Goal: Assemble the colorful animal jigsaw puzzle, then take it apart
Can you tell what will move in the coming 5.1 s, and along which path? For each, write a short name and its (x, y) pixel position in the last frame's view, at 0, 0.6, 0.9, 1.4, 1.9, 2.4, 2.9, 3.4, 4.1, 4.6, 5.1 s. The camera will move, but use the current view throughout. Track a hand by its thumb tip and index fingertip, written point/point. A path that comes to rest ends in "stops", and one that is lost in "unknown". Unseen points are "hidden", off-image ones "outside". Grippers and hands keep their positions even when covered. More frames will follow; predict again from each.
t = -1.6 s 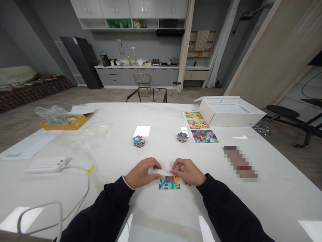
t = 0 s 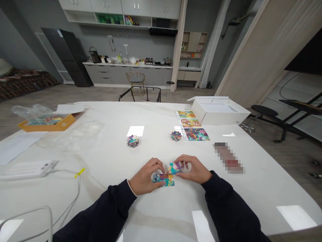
teal and purple puzzle piece: (175, 168) (179, 180) stops
white rabbit puzzle piece: (133, 139) (133, 139) (133, 139) (133, 139) (133, 139) (133, 139) (133, 139) (132, 140) (133, 140) (161, 161) (169, 166)
left hand: (166, 182)/(166, 174) (165, 190)/(169, 185) (166, 190)/(171, 185) (166, 188)/(175, 183) (166, 188)/(173, 184) (165, 187)/(172, 182) (159, 169)/(160, 166) (131, 144)/(131, 138) (132, 143)/(129, 137) (158, 167)/(152, 159) (165, 173)/(161, 167)
right hand: (176, 175)/(174, 165) (179, 185)/(176, 177) (179, 185)/(177, 178) (176, 185)/(177, 176) (177, 184)/(177, 175) (175, 186)/(176, 171) (175, 187)/(177, 172) (176, 184)/(177, 172) (176, 183)/(176, 172) (178, 174)/(178, 167) (164, 175)/(165, 159)

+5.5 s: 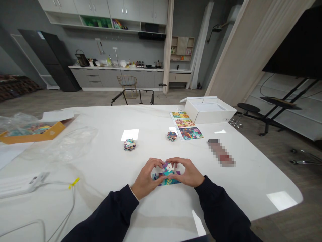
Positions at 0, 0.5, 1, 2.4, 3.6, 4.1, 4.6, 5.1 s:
white rabbit puzzle piece: (169, 169) (174, 162) (184, 170) (183, 176) stops
pale teal and white puzzle piece: (130, 143) (130, 143) (130, 143) (130, 143) (166, 157) (193, 174) (191, 173) (190, 176)
left hand: (165, 176)/(162, 170) (172, 169)/(171, 164) (173, 188)/(178, 184) (151, 159)/(153, 156) (163, 162)/(160, 156) (173, 184)/(179, 180) (172, 184)/(178, 182) (172, 184)/(174, 179)
right hand: (169, 177)/(167, 161) (174, 160)/(174, 158) (183, 168)/(186, 167) (179, 148)/(180, 150) (175, 155)/(172, 152) (191, 171)/(193, 169) (189, 171)/(194, 172) (178, 162)/(184, 165)

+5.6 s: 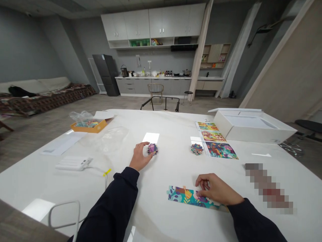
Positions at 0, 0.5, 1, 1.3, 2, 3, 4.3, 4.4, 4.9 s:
dark purple puzzle piece: (152, 148) (153, 148) (193, 178) (214, 175) (220, 183) stops
pink and lilac puzzle piece: hidden hidden (156, 148) (156, 148) (156, 148) (157, 148) (218, 174) (215, 174) (215, 174)
left hand: (152, 152)/(150, 144) (151, 152)/(150, 145) (190, 185)/(190, 175) (197, 209)/(204, 202) (196, 214)/(204, 209) (157, 152)/(157, 147) (186, 186)/(192, 175) stops
right hand: (199, 194)/(198, 189) (193, 195)/(191, 188) (195, 172)/(194, 173) (213, 170)/(214, 170) (220, 178)/(221, 180) (218, 177)/(219, 176) (219, 169)/(219, 166) (216, 170)/(216, 168) (216, 170)/(215, 169)

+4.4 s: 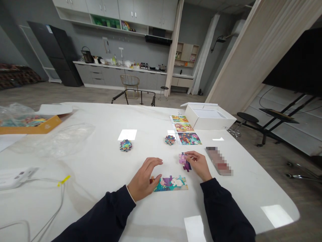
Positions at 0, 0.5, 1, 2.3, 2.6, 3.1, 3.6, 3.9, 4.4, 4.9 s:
green and blue puzzle piece: (126, 144) (126, 144) (126, 144) (126, 144) (126, 144) (126, 143) (169, 177) (171, 174) (193, 175) (189, 177)
left hand: (159, 175)/(163, 164) (159, 175)/(164, 166) (159, 175)/(164, 166) (153, 168)/(158, 160) (127, 147)/(123, 140) (125, 146)/(122, 141) (164, 179)/(166, 171) (168, 180)/(168, 173) (163, 177)/(167, 166) (163, 176)/(167, 166)
right hand: (184, 156)/(184, 154) (184, 155)/(184, 155) (185, 152)/(185, 152) (184, 157)/(184, 154) (185, 155)/(185, 152) (188, 151)/(187, 151) (182, 155)/(181, 153) (170, 171)/(171, 169) (190, 168)/(192, 167) (187, 171)/(190, 167)

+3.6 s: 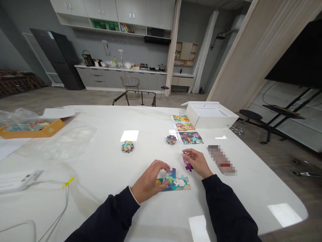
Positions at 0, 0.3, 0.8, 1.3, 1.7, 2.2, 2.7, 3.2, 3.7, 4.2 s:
green and blue puzzle piece: (171, 177) (173, 174) (195, 174) (192, 176) (192, 177) (190, 171) stops
teal and yellow corner puzzle piece: (128, 145) (128, 145) (128, 145) (128, 145) (128, 145) (126, 146) (128, 144) (172, 178) (194, 180) (192, 181)
left hand: (166, 179)/(167, 171) (170, 180)/(169, 173) (165, 177)/(169, 166) (165, 176)/(169, 166) (146, 159)/(149, 151) (130, 148)/(127, 141) (130, 146)/(127, 143) (165, 179)/(167, 166) (168, 193)/(174, 187) (168, 195)/(174, 190)
right hand: (184, 154)/(183, 152) (172, 171)/(173, 168) (192, 168)/(194, 167) (189, 171)/(192, 167) (188, 165)/(188, 160) (187, 158)/(186, 153) (189, 156)/(187, 153) (179, 169)/(174, 164) (194, 174)/(198, 175) (190, 178)/(195, 177)

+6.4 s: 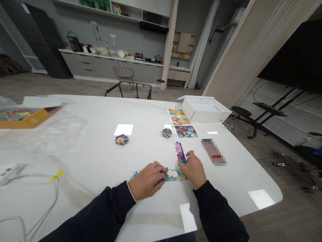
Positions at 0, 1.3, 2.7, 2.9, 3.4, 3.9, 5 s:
right hand: (181, 160)/(186, 156) (180, 158)/(186, 164) (186, 164)/(190, 166) (185, 154)/(189, 155) (179, 152)/(184, 149) (178, 153)/(184, 150) (176, 145)/(182, 143)

